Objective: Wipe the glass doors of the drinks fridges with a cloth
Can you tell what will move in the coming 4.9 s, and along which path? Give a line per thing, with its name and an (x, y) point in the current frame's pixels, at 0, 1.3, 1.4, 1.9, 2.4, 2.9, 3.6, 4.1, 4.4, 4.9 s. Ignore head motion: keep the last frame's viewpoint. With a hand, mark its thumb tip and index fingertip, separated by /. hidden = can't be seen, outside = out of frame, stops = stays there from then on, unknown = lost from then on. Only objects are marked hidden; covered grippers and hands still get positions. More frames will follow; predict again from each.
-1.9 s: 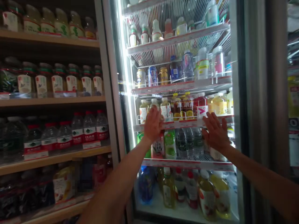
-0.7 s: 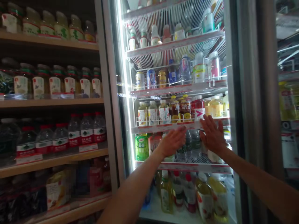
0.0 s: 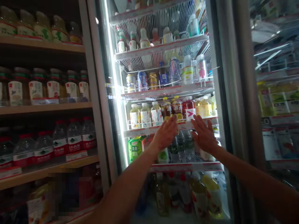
small whitish wiping cloth: (172, 118) (168, 112) (165, 120) (185, 122) (201, 125) (224, 129) (198, 141) (203, 146) (200, 136) (165, 156)
left hand: (173, 131)/(175, 123) (170, 124)/(169, 112) (165, 128)/(161, 114) (164, 137)/(155, 121) (164, 140)/(157, 127) (168, 154)/(164, 141) (167, 155)/(164, 141) (167, 154)/(164, 141) (164, 160)/(162, 147) (152, 166)/(150, 154)
right hand: (192, 132)/(192, 120) (170, 128)/(167, 115) (164, 127)/(162, 115) (187, 133)/(184, 122) (199, 138)/(196, 126) (204, 143)/(206, 131) (196, 154)/(192, 145) (199, 165)/(192, 155) (192, 156)/(186, 145) (170, 163)/(160, 158)

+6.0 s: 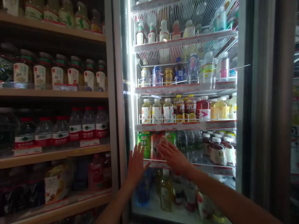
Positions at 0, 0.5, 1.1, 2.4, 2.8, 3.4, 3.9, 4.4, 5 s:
small whitish wiping cloth: (163, 141) (151, 134) (153, 127) (192, 107) (223, 92) (248, 138) (250, 176) (220, 166) (196, 150)
left hand: (148, 159)/(144, 146) (139, 158)/(134, 146) (138, 158)/(134, 145) (172, 131)/(171, 117) (178, 125)/(177, 110) (181, 139)/(180, 124) (193, 175)/(195, 161) (190, 181)/(194, 169) (182, 173)/(184, 161)
right hand: (164, 155)/(156, 148) (151, 152)/(144, 146) (153, 149)/(145, 143) (189, 126)/(181, 118) (205, 114)/(204, 102) (230, 145)/(238, 134) (236, 180)/(238, 168) (217, 173)/(210, 162) (199, 166)/(189, 158)

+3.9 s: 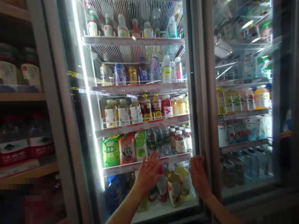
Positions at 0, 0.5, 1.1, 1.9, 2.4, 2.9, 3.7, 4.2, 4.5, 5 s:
small whitish wiping cloth: (199, 159) (179, 156) (160, 147) (141, 160) (131, 139) (114, 156) (94, 141) (119, 133) (136, 126) (156, 114)
left hand: (159, 171)/(160, 157) (157, 178)/(160, 165) (150, 173)/(150, 161) (127, 168)/(124, 155) (116, 170)/(113, 156) (105, 167)/(97, 153) (87, 170)/(77, 155) (107, 153)/(98, 138) (126, 144)/(117, 129) (142, 139)/(138, 123)
right hand: (191, 164)/(190, 155) (178, 163)/(171, 156) (163, 161)/(154, 156) (143, 170)/(134, 166) (134, 162)/(124, 158) (116, 163)/(108, 161) (97, 160)/(89, 158) (124, 145)/(114, 140) (138, 140)/(128, 134) (156, 133)/(147, 125)

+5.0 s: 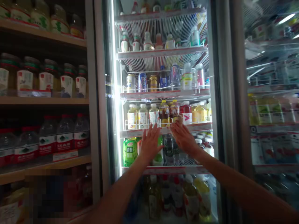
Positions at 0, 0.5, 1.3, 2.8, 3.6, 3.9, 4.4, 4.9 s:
small whitish wiping cloth: (178, 121) (198, 103) (183, 107) (142, 106) (148, 106) (169, 114) (171, 121) (173, 125)
left hand: (162, 144)/(160, 128) (154, 127)/(149, 114) (179, 120)/(182, 111) (149, 118)/(145, 107) (154, 119)/(153, 108) (164, 127)/(167, 116) (165, 131)/(168, 121) (166, 135)/(172, 127)
right hand: (176, 139)/(168, 131) (189, 118)/(188, 107) (186, 111)/(191, 98) (183, 120)/(184, 108) stops

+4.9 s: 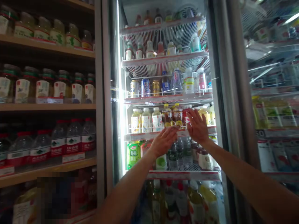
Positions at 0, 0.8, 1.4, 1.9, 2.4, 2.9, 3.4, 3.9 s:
small whitish wiping cloth: (176, 129) (126, 124) (127, 131) (142, 131) (130, 127) (131, 132) (129, 134) (115, 142)
left hand: (168, 139)/(174, 131) (140, 132)/(135, 123) (139, 141)/(135, 132) (149, 145)/(150, 136) (142, 140)/(141, 131) (143, 143)/(141, 135) (142, 145)/(138, 136) (130, 149)/(125, 141)
right hand: (187, 124)/(187, 112) (187, 124)/(187, 112) (187, 123)/(186, 112) (183, 126)/(184, 114) (182, 138)/(181, 126) (181, 138)/(180, 127) (178, 147)/(176, 135) (176, 150)/(171, 141)

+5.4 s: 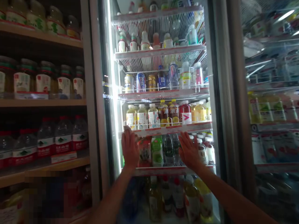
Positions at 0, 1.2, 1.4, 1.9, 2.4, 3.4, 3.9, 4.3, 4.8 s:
small whitish wiping cloth: (127, 129) (175, 114) (123, 98) (123, 97) (113, 101) (146, 99) (146, 99) (181, 63) (175, 66)
left hand: (140, 143)/(141, 134) (169, 123)/(175, 116) (138, 109)/(136, 97) (137, 107)/(135, 97) (131, 109)/(130, 98) (147, 113)/(145, 97) (142, 115)/(136, 97) (129, 85)/(119, 77) (130, 87)/(120, 77)
right hand: (180, 147)/(178, 136) (187, 131)/(187, 119) (185, 131)/(185, 119) (184, 131)/(186, 120) (184, 131)/(186, 119) (145, 108)/(144, 99) (142, 110)/(139, 108) (180, 68)/(176, 58) (178, 63)/(179, 56)

